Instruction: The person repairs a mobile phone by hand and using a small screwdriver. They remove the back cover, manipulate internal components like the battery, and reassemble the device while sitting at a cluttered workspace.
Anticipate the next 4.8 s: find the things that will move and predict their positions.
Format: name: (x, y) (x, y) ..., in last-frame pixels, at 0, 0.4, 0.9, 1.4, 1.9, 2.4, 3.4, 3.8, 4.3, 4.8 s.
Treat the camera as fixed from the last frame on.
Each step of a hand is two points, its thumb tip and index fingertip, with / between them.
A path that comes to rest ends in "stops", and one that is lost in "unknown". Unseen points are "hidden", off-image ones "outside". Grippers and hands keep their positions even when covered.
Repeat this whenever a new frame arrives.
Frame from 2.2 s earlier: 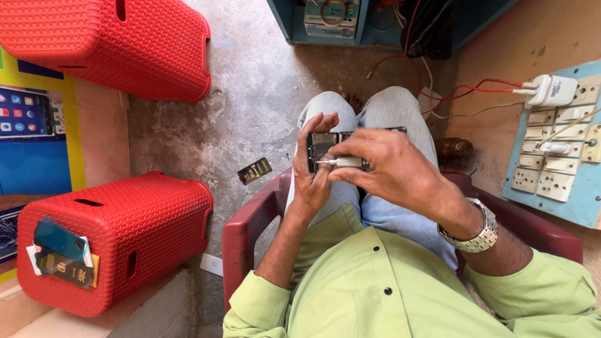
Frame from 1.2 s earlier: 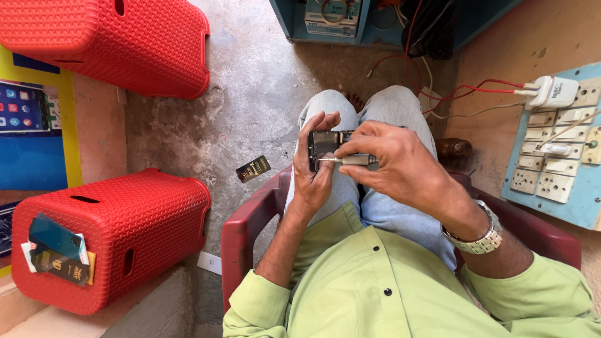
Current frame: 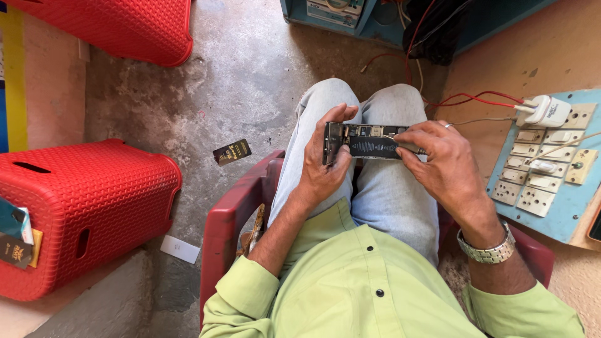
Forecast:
small silver screwdriver: (407, 146) (408, 147) (408, 146) (409, 145) hidden hidden hidden hidden (430, 102) (432, 129)
left hand: (344, 148)/(342, 106) (344, 148)/(342, 107) (343, 149)/(342, 107) (343, 150)/(343, 107) (345, 148)/(345, 104) (344, 148)/(345, 103) (346, 148)/(346, 106) (347, 147)/(347, 104) (348, 149)/(345, 102) (351, 159)/(361, 105)
right hand: (400, 152)/(400, 137) (400, 153)/(399, 138) (401, 152)/(400, 137) (401, 151)/(399, 136) (391, 139)/(394, 125) (384, 135)/(397, 125) (385, 130)/(384, 113) (384, 128)/(382, 109) (418, 111)/(425, 103) (412, 134)/(413, 126)

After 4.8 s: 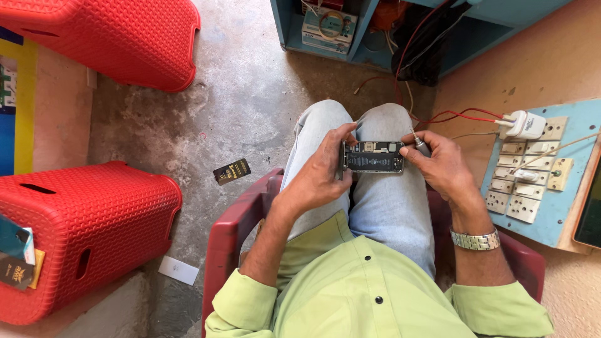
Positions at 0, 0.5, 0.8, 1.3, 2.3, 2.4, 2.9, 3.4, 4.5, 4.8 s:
small silver screwdriver: (421, 145) (422, 145) (421, 145) (420, 145) (430, 162) (428, 163) (420, 163) (436, 156) (421, 148) (414, 153)
left hand: (346, 173)/(354, 123) (358, 183)/(363, 127) (361, 183)/(367, 131) (366, 184)/(375, 140) (369, 180)/(375, 137) (370, 180)/(376, 138) (370, 177)/(376, 136) (368, 176)/(374, 136) (367, 171)/(376, 130) (361, 167)/(373, 128)
right hand: (403, 150)/(403, 142) (403, 150)/(403, 142) (404, 150)/(402, 142) (402, 150)/(401, 143) (405, 165)/(405, 158) (403, 166)/(401, 158) (397, 168)/(394, 159) (414, 158)/(413, 147) (403, 147)/(400, 143) (397, 153)/(399, 144)

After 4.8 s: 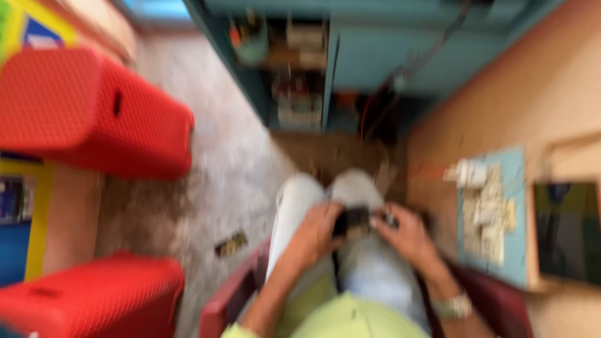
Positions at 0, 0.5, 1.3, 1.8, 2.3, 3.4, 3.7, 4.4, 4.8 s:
black smartphone: (350, 223) (351, 235) (355, 266) (350, 274) (352, 278) (347, 282) (347, 281) (348, 282) (351, 275)
small silver screwdriver: (389, 220) (387, 227) (380, 242) (374, 252) (378, 257) (376, 272) (377, 270) (379, 269) (384, 255)
left hand: (342, 241)/(344, 207) (355, 253)/(341, 219) (344, 265)/(347, 261) (342, 256)/(344, 265) (344, 263)/(347, 267) (337, 263)/(351, 260) (334, 264)/(352, 262) (337, 269)/(349, 266) (339, 256)/(352, 251)
right hand: (373, 222)/(374, 213) (370, 229)/(370, 223) (364, 249)/(361, 239) (358, 259)/(353, 246) (362, 266)/(359, 258) (358, 275)/(358, 267) (359, 276)/(358, 268) (360, 275)/(357, 268) (365, 262)/(362, 252)

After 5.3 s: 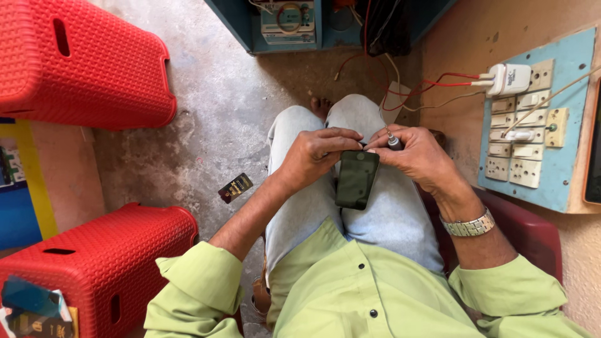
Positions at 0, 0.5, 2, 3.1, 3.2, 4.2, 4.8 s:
black smartphone: (357, 178) (357, 174) (354, 174) (351, 185) (350, 185) (347, 203) (347, 178)
small silver screwdriver: (393, 141) (394, 144) (393, 147) (390, 170) (389, 170) (417, 127) outside
left hand: (346, 153)/(358, 145) (341, 155)/(360, 143) (343, 156)/(356, 147) (341, 178)/(354, 169) (340, 178)/(354, 169) (331, 189)/(347, 178) (332, 168)/(347, 157)
right hand: (372, 156)/(369, 151) (373, 157)/(369, 150) (374, 157)/(369, 146) (369, 180)/(364, 163) (369, 179)/(364, 164) (407, 141)/(406, 99) outside

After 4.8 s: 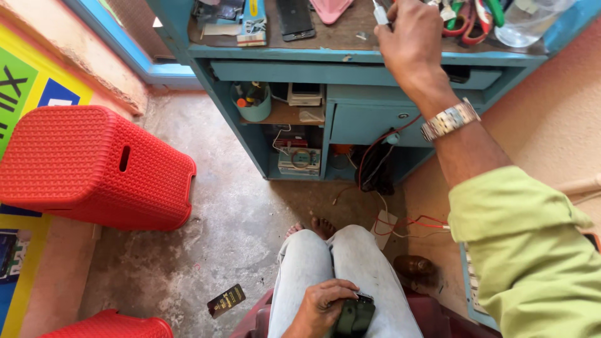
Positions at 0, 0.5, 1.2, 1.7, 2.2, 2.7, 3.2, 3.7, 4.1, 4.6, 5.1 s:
black smartphone: (354, 317) (354, 315) (350, 288) (355, 317) (356, 324) (355, 325) (355, 327) stops
small silver screwdriver: (380, 14) (361, 23) hidden hidden hidden hidden hidden hidden hidden hidden hidden
metal tweezers: hidden (403, 13) (406, 231) (411, 316) (409, 328) stops
left hand: (339, 304)/(353, 296) (345, 298)/(356, 291) (341, 271)/(349, 266) (345, 306)/(350, 300) (346, 315)/(353, 309) (345, 317)/(353, 310) (341, 319)/(352, 311) stops
right hand: (379, 27)/(390, 21) (408, 19)/(420, 17) (394, 242)/(392, 239) (382, 317)/(386, 309) (379, 326)/(383, 319) (379, 327)/(381, 318) stops

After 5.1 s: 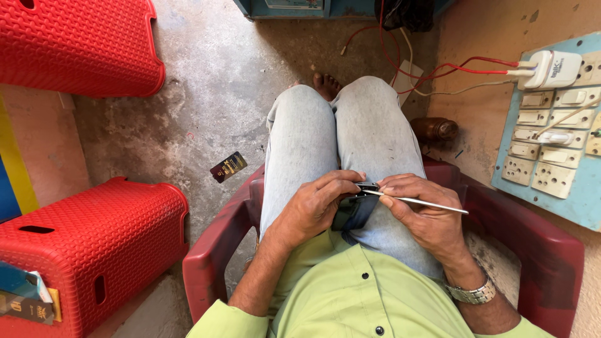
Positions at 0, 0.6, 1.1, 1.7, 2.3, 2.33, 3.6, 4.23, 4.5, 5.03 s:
black smartphone: (355, 205) (355, 206) (355, 206) (355, 206) (355, 211) (354, 211) (366, 201) (357, 134) (334, 125) (321, 110)
metal tweezers: (416, 201) (417, 203) (416, 202) (415, 200) (437, 178) (441, 176) (402, 168) (420, 145) (441, 99) hidden
left hand: (340, 197)/(355, 189) (347, 196)/(354, 189) (348, 195)/(355, 188) (348, 196)/(355, 187) (342, 198)/(356, 184) (342, 198)/(357, 183) (356, 191)/(354, 176) (332, 152)/(328, 100) (297, 112)/(319, 75) (265, 92)/(308, 48)
right hand: (383, 202)/(385, 193) (383, 202)/(386, 195) (383, 203)/(385, 195) (383, 200)/(384, 192) (417, 178)/(402, 176) (417, 177)/(401, 173) (384, 189)/(383, 181) (401, 155)/(396, 156) (425, 119)/(416, 107) outside

